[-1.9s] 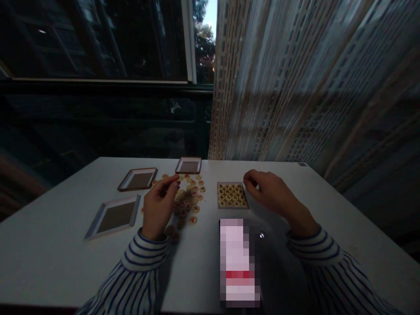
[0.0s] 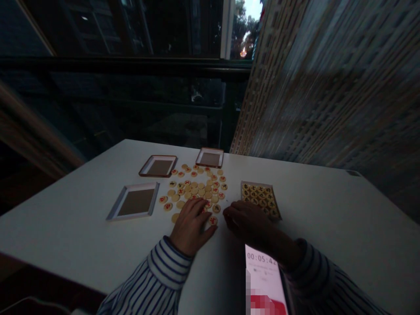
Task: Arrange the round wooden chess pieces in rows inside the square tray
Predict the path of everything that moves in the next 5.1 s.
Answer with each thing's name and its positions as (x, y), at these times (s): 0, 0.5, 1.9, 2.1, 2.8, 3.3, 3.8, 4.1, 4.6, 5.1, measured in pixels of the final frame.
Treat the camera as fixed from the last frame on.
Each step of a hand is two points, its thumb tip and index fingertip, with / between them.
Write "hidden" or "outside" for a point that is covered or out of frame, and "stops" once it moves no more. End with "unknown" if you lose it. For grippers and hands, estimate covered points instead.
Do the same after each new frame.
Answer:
round wooden chess piece with red character: (213, 220) (212, 215) (259, 205) (268, 199) (266, 205) stops
left hand: (214, 225)/(212, 216) (212, 220)/(213, 210) (260, 209)/(260, 198) (268, 204)/(269, 194) (268, 208)/(265, 202) (264, 205)/(268, 203) stops
right hand: (229, 217)/(228, 220) (229, 217)/(230, 221) (276, 203)/(270, 203) (281, 199)/(276, 200) (273, 208)/(270, 206) (276, 207)/(272, 204) (276, 210)/(271, 204) stops

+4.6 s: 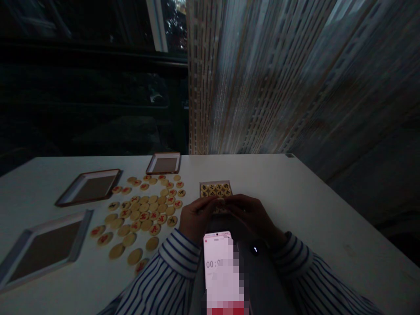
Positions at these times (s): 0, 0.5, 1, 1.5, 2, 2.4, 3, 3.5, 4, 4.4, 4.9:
round wooden chess piece with red character: (221, 202) (221, 202) (221, 202) (221, 202) (222, 203) (222, 202) (223, 202) (229, 203) (231, 207) stops
left hand: (218, 202)/(218, 199) (219, 203)/(220, 200) (219, 204)/(219, 202) (221, 202)/(219, 199) (222, 203)/(222, 200) (222, 202)/(221, 201) (222, 203)/(221, 200) (216, 201)/(216, 199) (205, 200)/(206, 196) stops
right hand: (227, 208)/(223, 202) (227, 207)/(224, 201) (228, 207)/(224, 203) (228, 208)/(224, 201) (228, 206)/(225, 201) (228, 206)/(225, 201) (226, 212)/(222, 199) (230, 207)/(227, 198) (235, 206)/(232, 199) stops

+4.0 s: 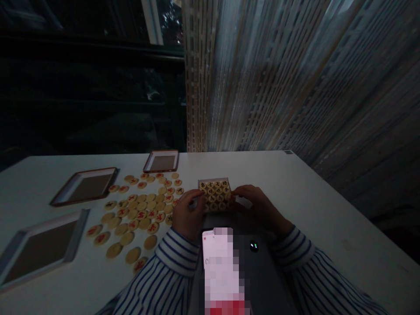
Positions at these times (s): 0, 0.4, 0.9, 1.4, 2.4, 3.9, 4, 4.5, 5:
left hand: (203, 197)/(204, 194) (204, 198)/(205, 194) (204, 198)/(205, 195) (204, 199)/(205, 195) (204, 199)/(205, 196) (203, 196)/(204, 192) (203, 197)/(204, 192) (178, 206)/(180, 199) (134, 218)/(137, 211)
right hand: (234, 203)/(231, 196) (234, 205)/(230, 198) (233, 206)/(229, 199) (233, 207)/(229, 201) (233, 207)/(229, 201) (240, 195)/(237, 196) (240, 196)/(236, 196) (238, 197)/(234, 196) (235, 197)/(231, 194)

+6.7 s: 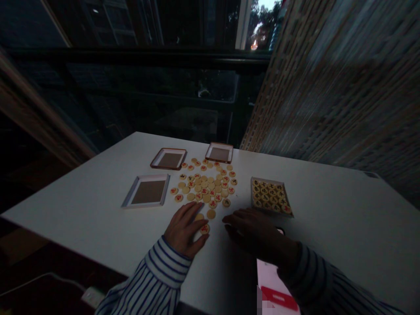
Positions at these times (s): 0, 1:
right hand: (229, 228)/(223, 225) (234, 222)/(235, 227)

